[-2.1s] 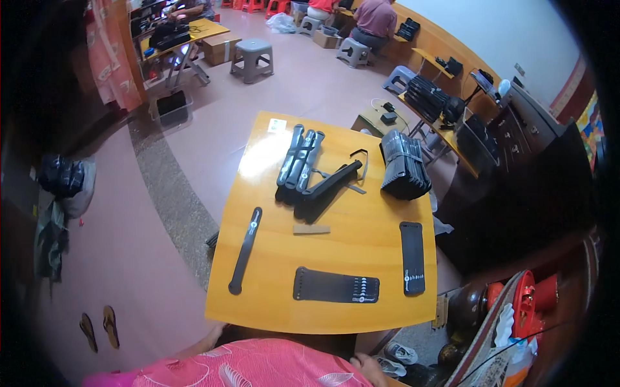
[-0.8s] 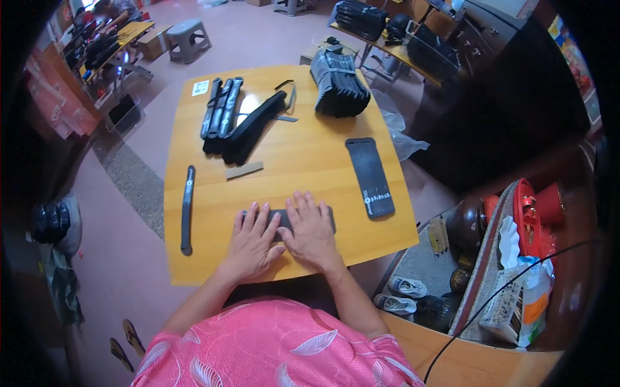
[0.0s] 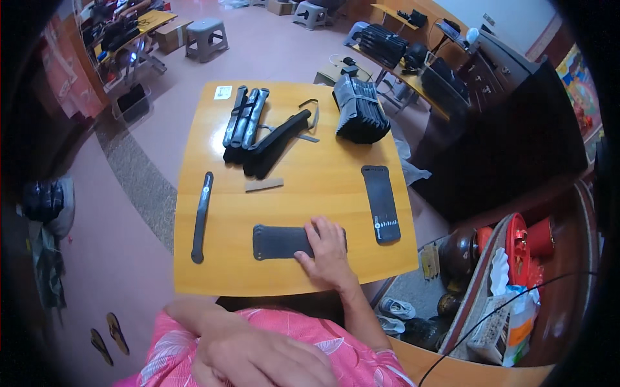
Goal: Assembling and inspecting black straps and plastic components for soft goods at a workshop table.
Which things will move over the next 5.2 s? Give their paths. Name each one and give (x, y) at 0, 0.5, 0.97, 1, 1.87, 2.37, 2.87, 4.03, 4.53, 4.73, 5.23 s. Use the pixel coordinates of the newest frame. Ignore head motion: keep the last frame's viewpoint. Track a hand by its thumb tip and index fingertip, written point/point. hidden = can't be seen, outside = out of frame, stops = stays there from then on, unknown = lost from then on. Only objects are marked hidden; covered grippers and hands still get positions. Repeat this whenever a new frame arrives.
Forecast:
wide sheet of overlapping black straps: (298, 242) (291, 242) (285, 243) (286, 242) (295, 243) (297, 242) (293, 243) (320, 226) (301, 255) (297, 259) (295, 277)
left hand: outside outside (259, 243)/(260, 225) (265, 240)/(265, 221) (283, 230)/(274, 229) (274, 228)/(263, 230) (260, 247)/(253, 232) (283, 232)/(281, 217) (248, 213)/(256, 228) (239, 209)/(250, 226) (255, 213)/(252, 226)
right hand: (299, 255)/(309, 227) (296, 254)/(306, 227) (301, 231)/(307, 227) (299, 230)/(306, 227) (299, 219)/(307, 225) (333, 216)/(334, 211) (335, 215)/(336, 211) (389, 215)/(362, 204) (346, 258)/(336, 251) (343, 267)/(334, 261) (349, 276)/(276, 268)

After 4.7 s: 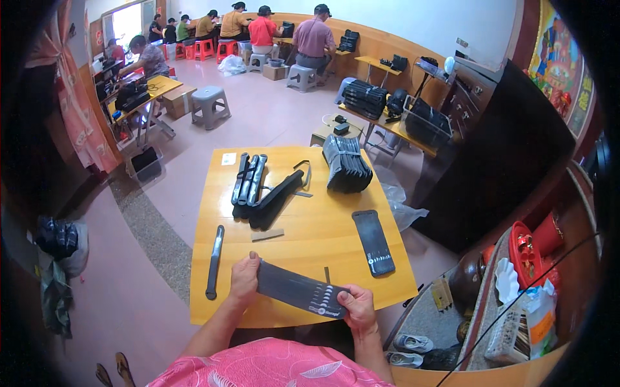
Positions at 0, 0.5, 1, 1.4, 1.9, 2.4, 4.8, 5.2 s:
wide sheet of overlapping black straps: (301, 291) (298, 302) (307, 289) (382, 231) (372, 239) (373, 237) (422, 244) (389, 264)
left hand: (252, 253)/(262, 268) (264, 252)/(262, 265) (245, 244)/(253, 244) (274, 283)/(272, 279) (276, 284)/(274, 280) (276, 285)/(274, 280) (359, 242)/(360, 230) (364, 252)/(362, 243)
right hand: (341, 297)/(334, 293) (343, 298)/(283, 299) (326, 316)/(318, 290) (378, 254)/(394, 232) (368, 259)/(386, 241) (372, 254)/(388, 239) (427, 248)/(418, 242) (396, 272)/(385, 269)

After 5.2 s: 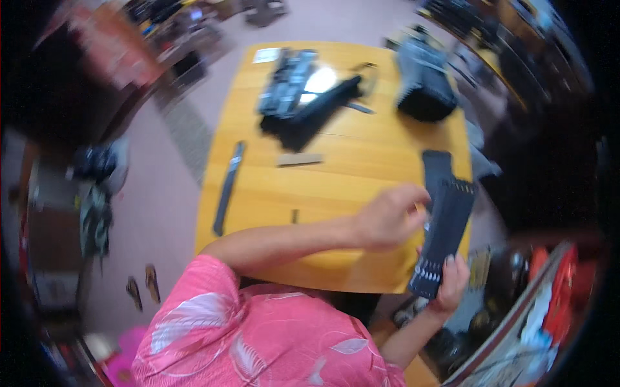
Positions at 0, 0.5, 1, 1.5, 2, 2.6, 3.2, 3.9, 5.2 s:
wide sheet of overlapping black straps: (443, 235) (329, 247) (336, 237) (317, 247) (334, 201) (319, 200) (330, 204) stops
narrow stack of black straps: (228, 189) (228, 189) (224, 184) (218, 193) (246, 165) (285, 174) (279, 243) (281, 264) (271, 283)
left hand: (417, 215)/(418, 200) (241, 229)/(239, 223) (226, 196)/(217, 189) (224, 215)/(223, 215) (256, 193)/(255, 185) (284, 200)/(275, 190) (275, 255)/(280, 232) (278, 273)/(284, 260) (271, 293)/(275, 284)
right hand: (448, 253)/(437, 240) (355, 252)/(360, 248) (362, 232)/(368, 227) (348, 251)/(354, 247) (356, 191)/(357, 192) (351, 191)/(361, 185) (299, 225)/(299, 223) (288, 267)/(283, 262) (281, 284)/(277, 286)

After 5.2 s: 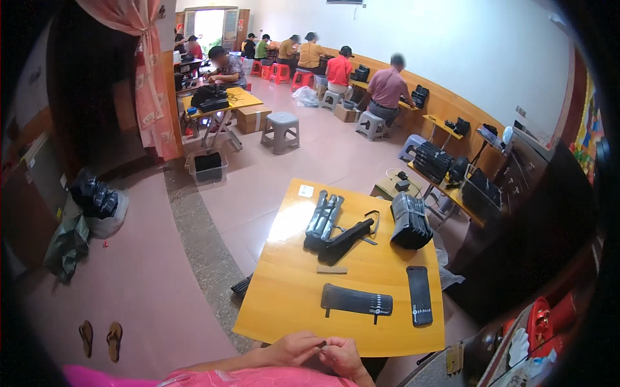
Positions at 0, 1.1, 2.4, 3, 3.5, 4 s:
narrow stack of black straps: (321, 344) (288, 325) (278, 275) (283, 277) stops
single black strap with white logo: hidden (303, 338) (442, 304) (382, 332) (370, 327) (354, 317)
left hand: (319, 352)/(327, 343) (290, 308)/(296, 313) (285, 256)/(284, 250) (322, 305)/(332, 318) (335, 318)/(334, 321) (322, 313)/(322, 316)
right hand: (324, 348)/(320, 350) (310, 340)/(310, 348) (461, 341)/(455, 333) (409, 340)/(402, 333) (401, 332)/(398, 326) (390, 319)/(388, 317)

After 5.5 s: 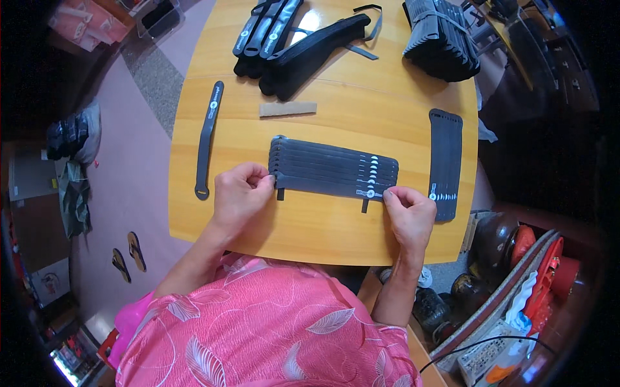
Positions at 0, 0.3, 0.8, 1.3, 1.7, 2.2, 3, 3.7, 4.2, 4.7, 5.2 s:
narrow stack of black straps: (206, 139) (206, 139) (206, 139) (206, 139) (211, 102) (187, 168) (267, 247) (275, 250) (284, 250) hidden hidden
left hand: (268, 178)/(267, 179) (268, 177)/(260, 177) (273, 199)/(272, 183) (283, 215)/(285, 179) (227, 124)/(219, 115) (230, 140)/(223, 134) (271, 263)/(282, 251) (274, 264)/(279, 252) (277, 264)/(282, 254) (282, 268)/(276, 268) (280, 263)/(276, 258)
right hand: (390, 193)/(392, 191) (387, 191)/(394, 191) (383, 198)/(390, 191) (372, 210)/(382, 188) (401, 219)/(396, 205) (311, 232)/(310, 227) (293, 259)/(290, 246) (291, 256)/(283, 246) (290, 254)/(288, 258) (293, 253)/(291, 257) (294, 243)/(292, 250)

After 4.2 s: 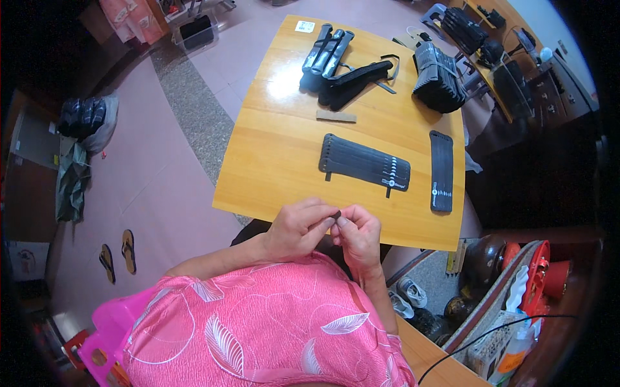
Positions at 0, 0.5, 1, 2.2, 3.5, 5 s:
narrow stack of black straps: (332, 216) hidden hidden (290, 205) hidden (265, 129)
single black strap with white logo: hidden hidden hidden hidden (399, 239) (361, 185)
left hand: (329, 224)/(336, 213) (330, 231)/(327, 229) (326, 228)/(325, 223) (295, 168)/(298, 180) (315, 117)/(310, 99) (315, 171)/(315, 171)
right hand: (339, 217)/(336, 222) (337, 223)/(334, 226) (337, 214)/(335, 220) (323, 222)/(321, 212) (439, 241)/(440, 233) (405, 195)/(405, 193)

